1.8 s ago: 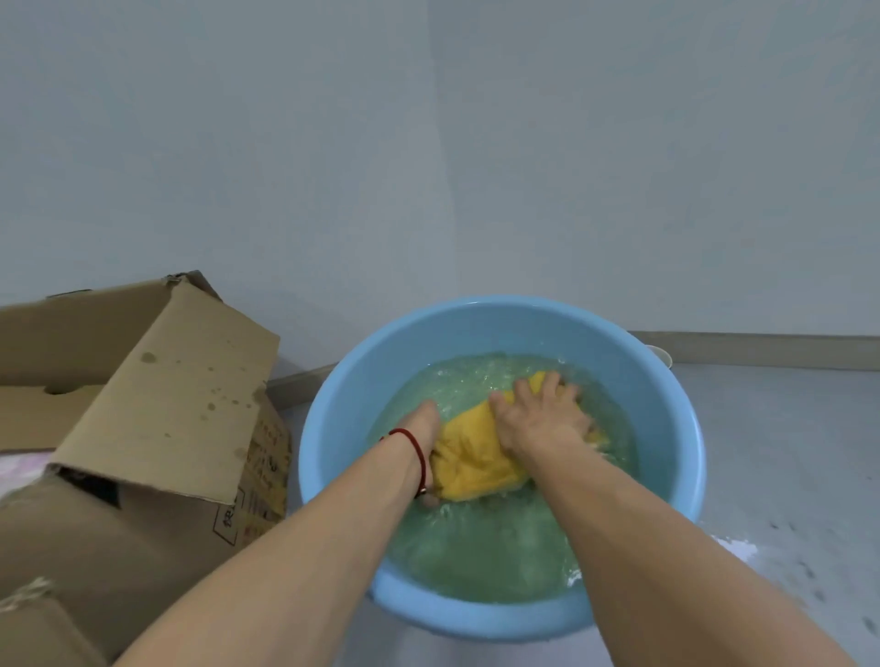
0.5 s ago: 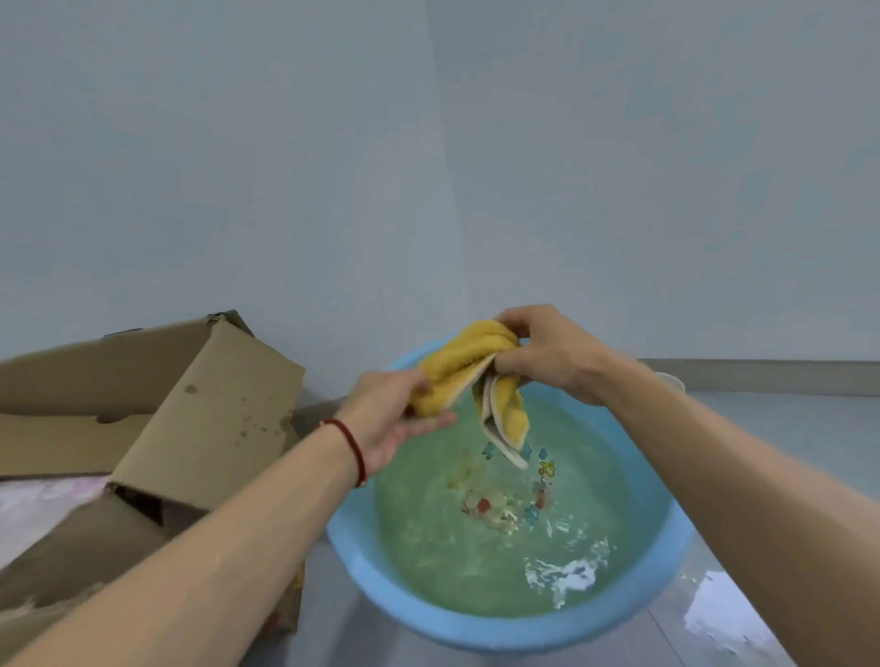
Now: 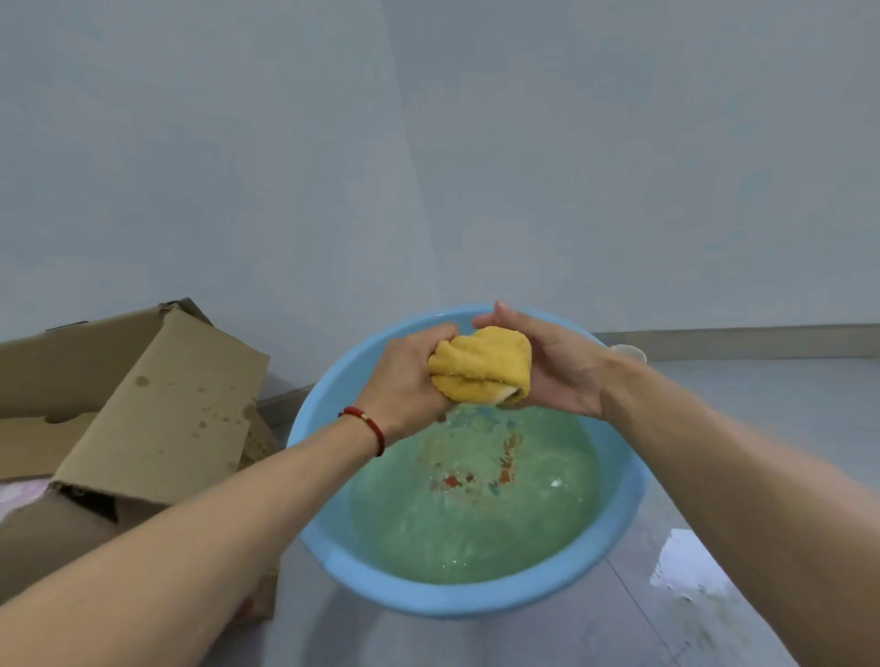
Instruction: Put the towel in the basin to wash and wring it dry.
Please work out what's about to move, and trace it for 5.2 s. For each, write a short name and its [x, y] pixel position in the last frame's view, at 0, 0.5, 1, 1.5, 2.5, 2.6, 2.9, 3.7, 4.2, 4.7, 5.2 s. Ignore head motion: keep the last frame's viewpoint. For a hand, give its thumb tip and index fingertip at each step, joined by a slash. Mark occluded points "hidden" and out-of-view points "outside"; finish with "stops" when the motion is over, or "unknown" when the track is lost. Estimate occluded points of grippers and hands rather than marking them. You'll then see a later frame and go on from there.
yellow towel: [481, 366] [459, 429] [475, 393] [453, 415] [470, 388] [472, 394] [467, 423] [586, 279] hidden hidden hidden
left hand: [466, 375]/[454, 369] [429, 426]/[438, 427] [426, 386]/[440, 385] [429, 400]/[437, 397] [449, 333]/[456, 340] [437, 343]/[441, 354] [442, 405]/[446, 411] [615, 300]/[569, 307] unknown
right hand: [484, 314]/[460, 338] [470, 457]/[474, 441] [463, 365]/[466, 387] [458, 451]/[467, 448] [456, 421]/[420, 392] [433, 412]/[425, 417] [465, 445]/[480, 441] [582, 318]/[597, 293] unknown

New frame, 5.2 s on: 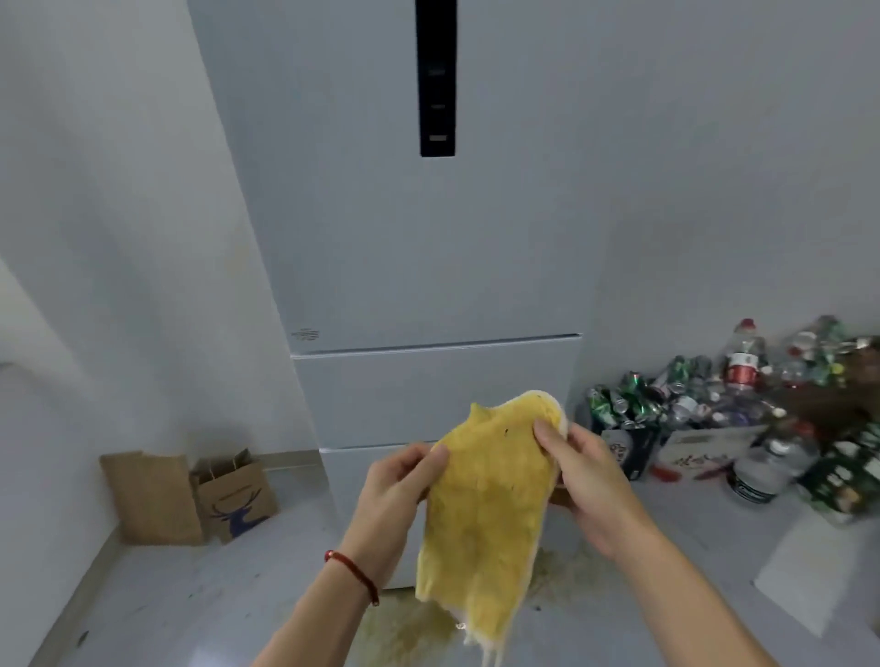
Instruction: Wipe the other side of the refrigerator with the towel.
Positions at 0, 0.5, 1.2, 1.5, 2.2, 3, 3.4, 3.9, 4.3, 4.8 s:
yellow towel: [488, 516] [722, 425] [752, 268] [700, 224] outside outside [641, 158] [643, 66] [607, 301] [589, 319]
left hand: [453, 447]/[449, 483] [705, 393]/[687, 361] [711, 244]/[700, 241] [674, 189]/[688, 168] outside outside [632, 27]/[627, 7] [619, 140]/[607, 125] [608, 260]/[600, 237] [586, 318]/[568, 293]
right hand: [532, 423]/[515, 438] [738, 416]/[732, 390] [786, 234]/[763, 240] [724, 189]/[688, 195] outside outside [616, 144]/[636, 97] [633, 83]/[645, 41] [592, 319]/[608, 282] [582, 326]/[585, 307]

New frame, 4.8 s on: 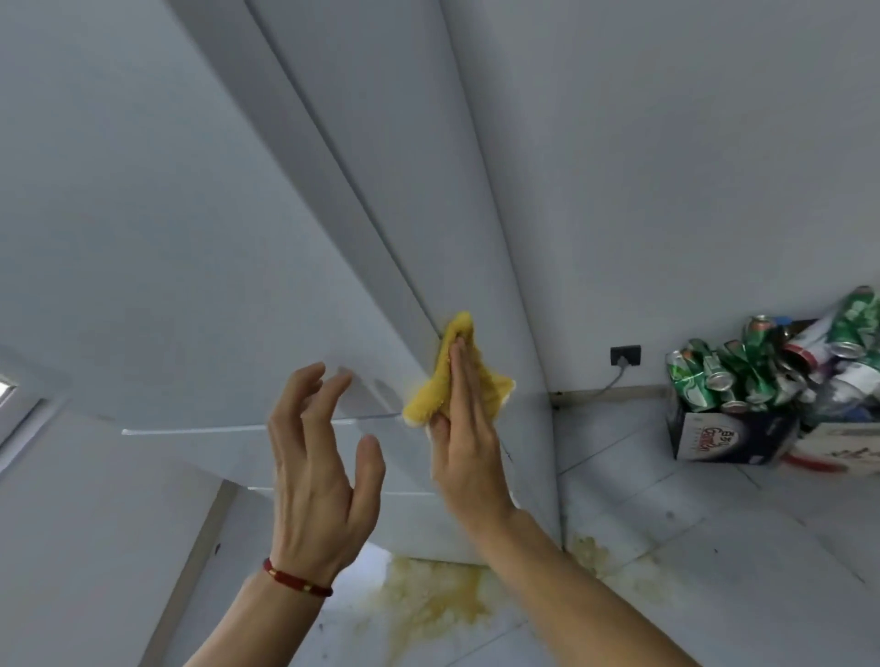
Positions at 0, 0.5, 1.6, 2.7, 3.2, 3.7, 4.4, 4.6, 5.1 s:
yellow towel: [458, 378] [459, 369] [538, 512] [519, 501] [524, 502] [531, 517] [529, 511] [557, 549] [542, 527]
left hand: [366, 432]/[340, 375] [419, 463]/[399, 396] [502, 573]/[484, 516] [489, 533]/[485, 523] [486, 516]/[482, 508] [498, 528]/[500, 519] [510, 559]/[514, 555] [520, 566]/[525, 568] [522, 584]/[528, 586]
right hand: [432, 401]/[460, 348] [426, 387]/[449, 341] [530, 526]/[543, 490] [516, 498]/[519, 483] [517, 505]/[520, 479] [513, 536]/[529, 507] [513, 528]/[535, 497] [543, 557]/[558, 525] [530, 543]/[543, 514]

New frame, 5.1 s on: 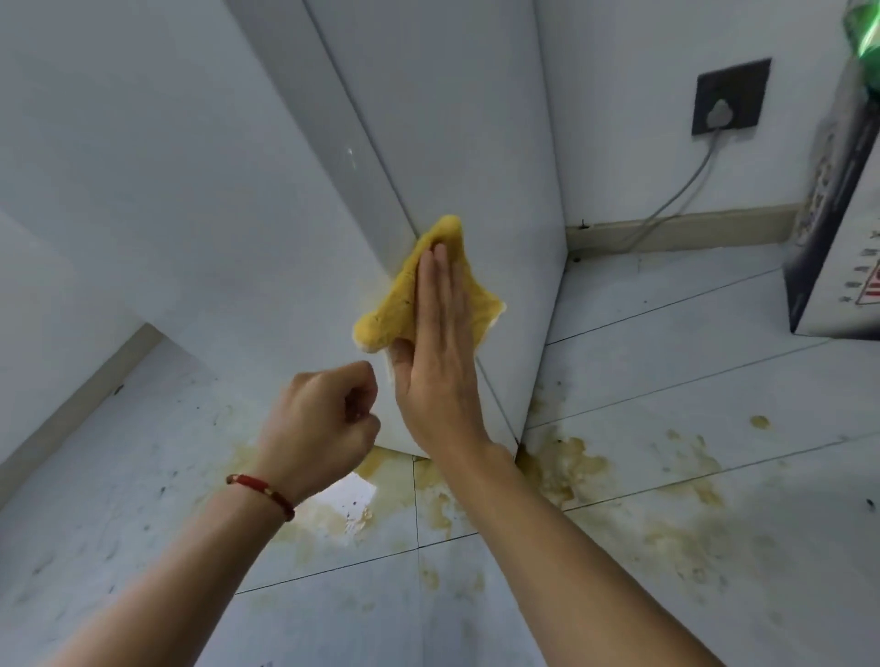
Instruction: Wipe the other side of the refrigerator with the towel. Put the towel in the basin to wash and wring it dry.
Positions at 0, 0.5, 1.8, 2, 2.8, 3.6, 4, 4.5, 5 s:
yellow towel: [429, 296] [492, 438] [483, 425] [441, 384] outside hidden hidden hidden hidden
left hand: [355, 418]/[357, 416] [392, 487]/[412, 465] [305, 494]/[324, 474] [303, 470]/[318, 440] [321, 445]/[278, 381] unknown
right hand: [390, 325]/[435, 264] [462, 436]/[510, 409] [487, 422]/[470, 414] [438, 360]/[439, 359] outside unknown

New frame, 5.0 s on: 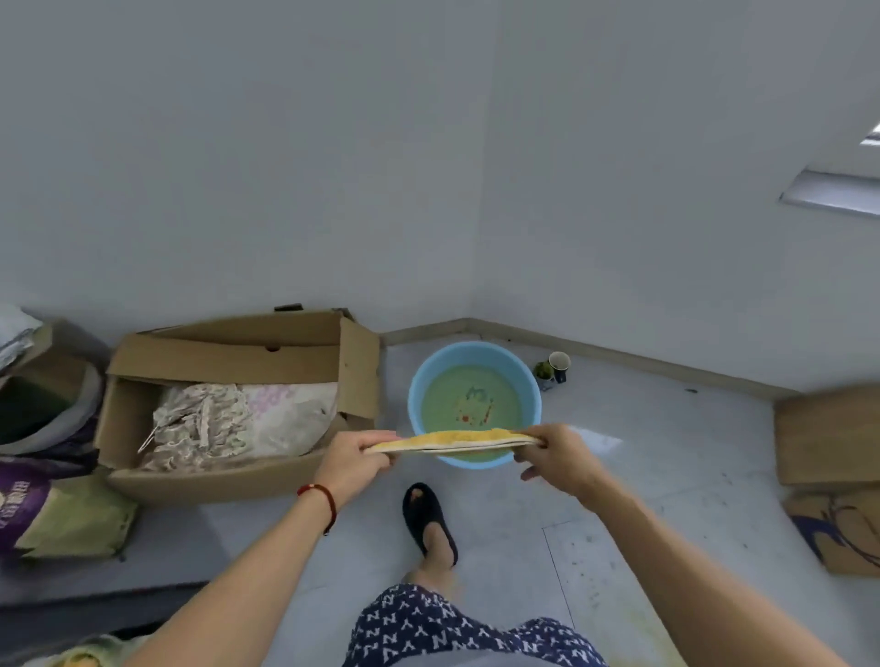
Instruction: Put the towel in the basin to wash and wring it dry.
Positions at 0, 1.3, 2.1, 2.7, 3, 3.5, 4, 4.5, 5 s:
yellow towel: [457, 441] [471, 401] [472, 404] [471, 400] [472, 414] [465, 403] [479, 398] [476, 367] [488, 354]
left hand: [380, 467]/[407, 446] [460, 388]/[448, 403] [463, 387]/[467, 406] [459, 389]/[464, 405] [463, 394]/[467, 409] [454, 386]/[458, 401] [470, 376]/[470, 386] [477, 371]/[476, 360] [489, 380]/[484, 354]
right hand: [523, 447]/[504, 447] [479, 386]/[490, 390] [469, 388]/[466, 393] [467, 389]/[467, 395] [466, 384]/[473, 399] [465, 386]/[461, 394] [488, 384]/[493, 396] [480, 381]/[485, 372] [498, 351]/[482, 340]

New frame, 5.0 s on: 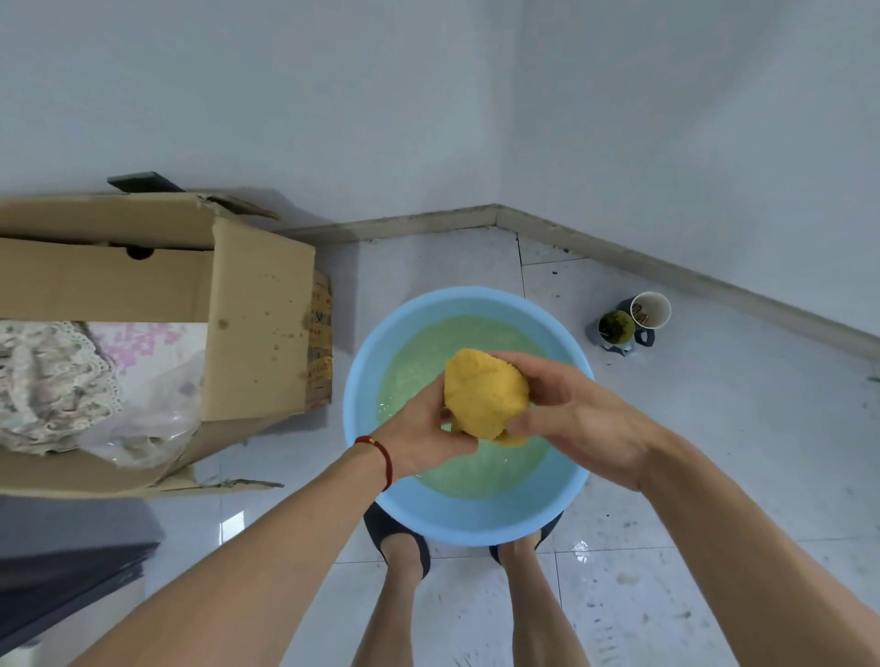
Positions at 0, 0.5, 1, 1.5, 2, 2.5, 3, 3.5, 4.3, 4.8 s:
yellow towel: [484, 393] [506, 428] [461, 413] [474, 427] [477, 447] [464, 426] [489, 469] [464, 448] [471, 433] hidden
left hand: [479, 445]/[483, 366] [464, 401]/[486, 405] [423, 401]/[444, 396] [458, 465]/[463, 456] [451, 410]/[471, 406] [449, 458]/[441, 441] [460, 429]/[495, 425] [435, 426]/[443, 431] [456, 458]/[457, 446] unknown
right hand: [503, 425]/[471, 365] [537, 366]/[508, 369] [456, 449]/[469, 434] [477, 453]/[474, 403] [451, 450]/[412, 452] [467, 434]/[470, 421] [473, 488]/[449, 487] [448, 488]/[462, 484] [480, 441]/[478, 409] unknown

